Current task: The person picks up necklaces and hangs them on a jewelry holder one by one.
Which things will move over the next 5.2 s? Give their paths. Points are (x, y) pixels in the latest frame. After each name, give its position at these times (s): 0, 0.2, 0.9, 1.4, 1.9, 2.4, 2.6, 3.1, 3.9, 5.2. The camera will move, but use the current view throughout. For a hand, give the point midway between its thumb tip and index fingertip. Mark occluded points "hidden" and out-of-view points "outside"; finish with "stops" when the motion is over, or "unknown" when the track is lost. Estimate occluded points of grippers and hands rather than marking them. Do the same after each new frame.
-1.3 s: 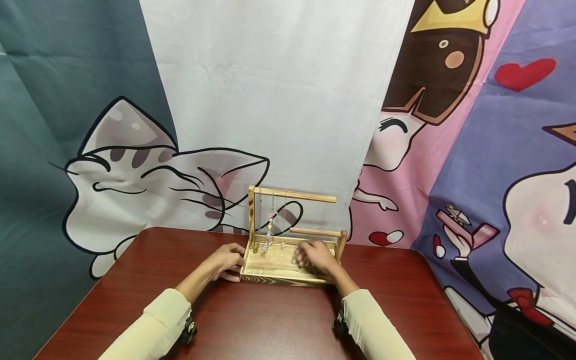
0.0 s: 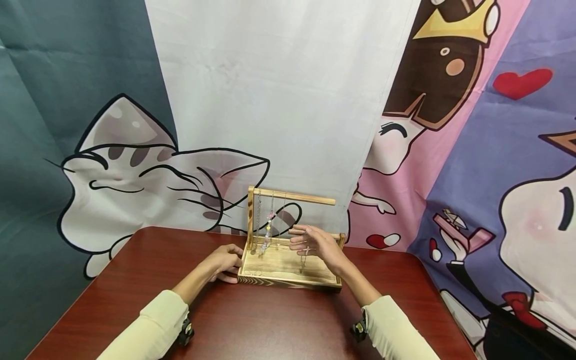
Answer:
dark silver chain necklace: (304, 254) (304, 252) (319, 237) (329, 226) (337, 213) (344, 207) (341, 207) (331, 209) (317, 210) (339, 208)
right hand: (299, 228) (303, 222) (317, 206) (326, 193) (337, 178) (340, 173) (336, 176) (328, 177) (312, 181) (333, 177)

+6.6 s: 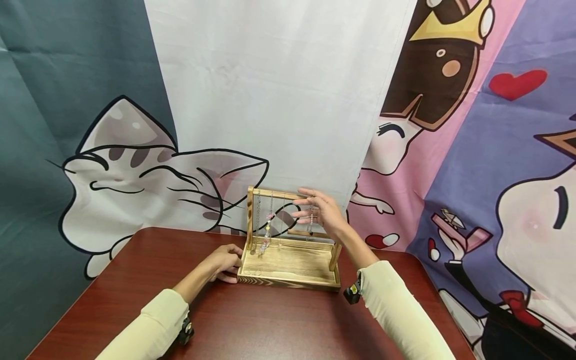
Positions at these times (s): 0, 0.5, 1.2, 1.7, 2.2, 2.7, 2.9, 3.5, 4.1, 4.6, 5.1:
dark silver chain necklace: (311, 217) (304, 218) (296, 218) stops
right hand: (302, 194) (293, 195) (288, 204) (293, 210) (298, 214) (294, 219) (288, 223) (273, 236) (262, 252) (252, 274) (249, 281)

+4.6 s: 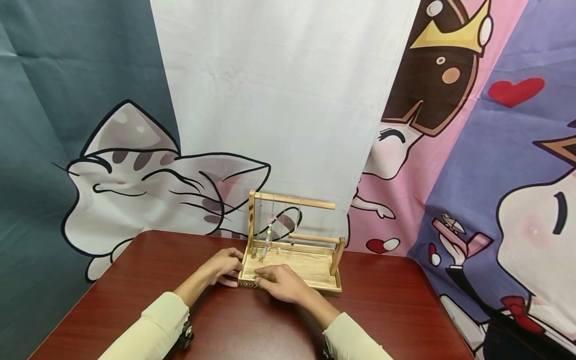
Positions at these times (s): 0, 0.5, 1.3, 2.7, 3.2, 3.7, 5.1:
right hand: (254, 277) (250, 285) (252, 285) (285, 280) (291, 278) (297, 273) (304, 267)

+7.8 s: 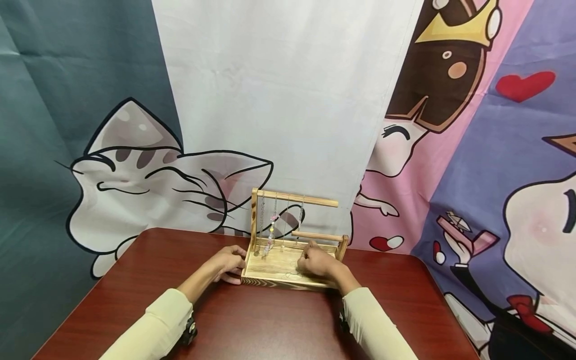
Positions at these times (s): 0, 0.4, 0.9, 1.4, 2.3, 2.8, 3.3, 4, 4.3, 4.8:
thin light silver necklace: (294, 272) (293, 272) (295, 273) (296, 273) (295, 271) (297, 271) (303, 269) (304, 267) (307, 264) (307, 258)
right hand: (301, 266) (298, 261) (300, 264) (302, 264) (300, 261) (301, 260) (306, 252) (302, 247) (304, 244) (309, 234)

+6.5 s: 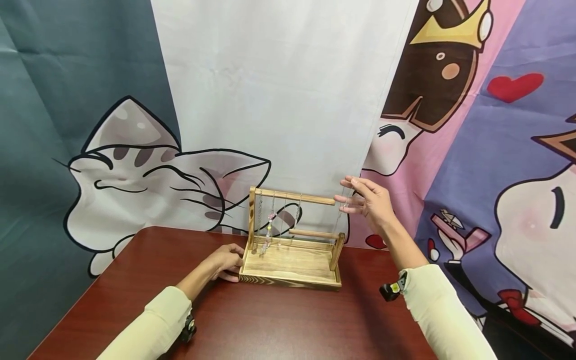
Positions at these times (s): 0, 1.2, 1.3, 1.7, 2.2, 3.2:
thin light silver necklace: (341, 208) (335, 212) (332, 213) (324, 216) (314, 217) (309, 218)
right hand: (348, 179) (335, 187) (332, 189) (324, 193) (313, 198) (306, 209)

